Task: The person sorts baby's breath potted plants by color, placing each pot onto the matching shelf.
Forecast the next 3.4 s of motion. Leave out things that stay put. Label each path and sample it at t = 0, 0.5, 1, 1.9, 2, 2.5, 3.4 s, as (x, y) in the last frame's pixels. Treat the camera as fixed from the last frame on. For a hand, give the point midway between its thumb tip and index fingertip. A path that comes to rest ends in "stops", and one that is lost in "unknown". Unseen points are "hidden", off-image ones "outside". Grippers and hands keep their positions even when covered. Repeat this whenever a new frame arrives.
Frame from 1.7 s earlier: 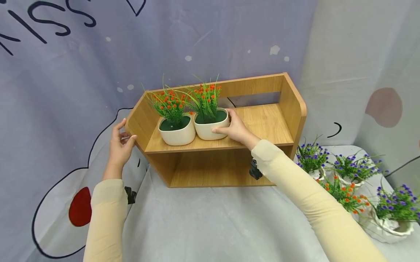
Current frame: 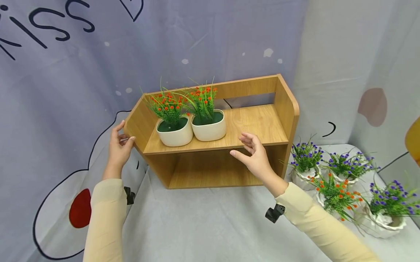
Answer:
right hand: (235, 142) (246, 155) (262, 166) (284, 192) (286, 194) (294, 208) (314, 223)

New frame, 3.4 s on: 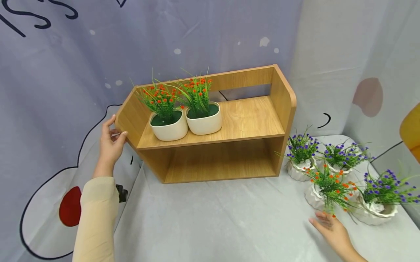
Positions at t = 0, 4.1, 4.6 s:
orange flowers in ribbed white pot: (325, 191) hidden (315, 187)

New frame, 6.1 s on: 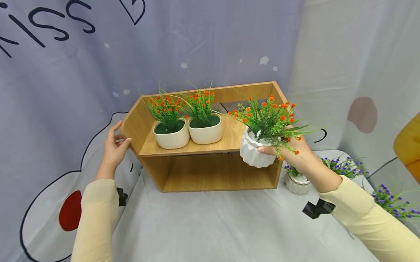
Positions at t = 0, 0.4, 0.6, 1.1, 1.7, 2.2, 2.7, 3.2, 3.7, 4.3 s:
orange flowers in ribbed white pot: (261, 138) (253, 132) (252, 130) (251, 126) (250, 124) (249, 123) (244, 121) (242, 120) stops
right hand: (260, 134) (249, 128) (248, 127) (248, 125) (251, 124) (250, 129) (244, 124) stops

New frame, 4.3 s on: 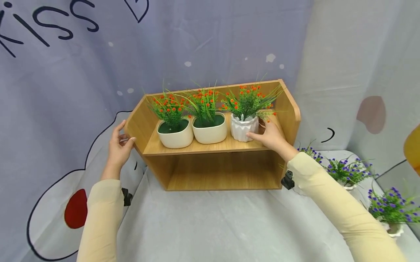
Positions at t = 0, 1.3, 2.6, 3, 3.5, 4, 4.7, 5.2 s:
right hand: (250, 123) (271, 140) (304, 179) (307, 184) (310, 185) (309, 183) (306, 178) (305, 177)

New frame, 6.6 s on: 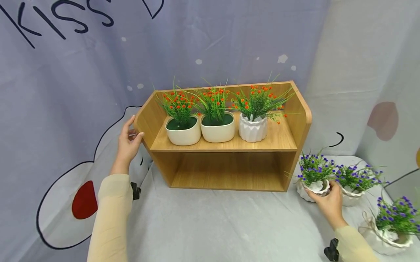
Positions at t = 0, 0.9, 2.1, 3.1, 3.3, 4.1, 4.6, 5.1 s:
purple flowers in ribbed white pot: (314, 181) (308, 201) (263, 195) (243, 178) (243, 177) (241, 177) (240, 177) (230, 177)
right hand: (313, 185) (311, 205) (264, 198) (243, 181) (243, 180) (244, 180) (246, 180) (237, 181)

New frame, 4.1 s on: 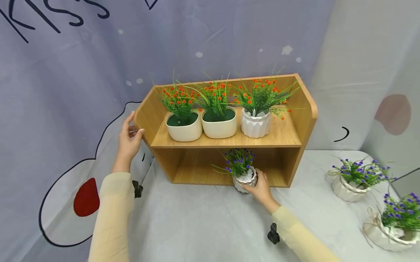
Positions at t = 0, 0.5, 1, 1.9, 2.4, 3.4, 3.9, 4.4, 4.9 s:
purple flowers in ribbed white pot: (243, 173) (242, 173) (232, 173) (216, 172) (208, 169) (202, 164) stops
right hand: (246, 176) (248, 177) (239, 177) (222, 176) (213, 173) (207, 166) (206, 165) (206, 170) (208, 174)

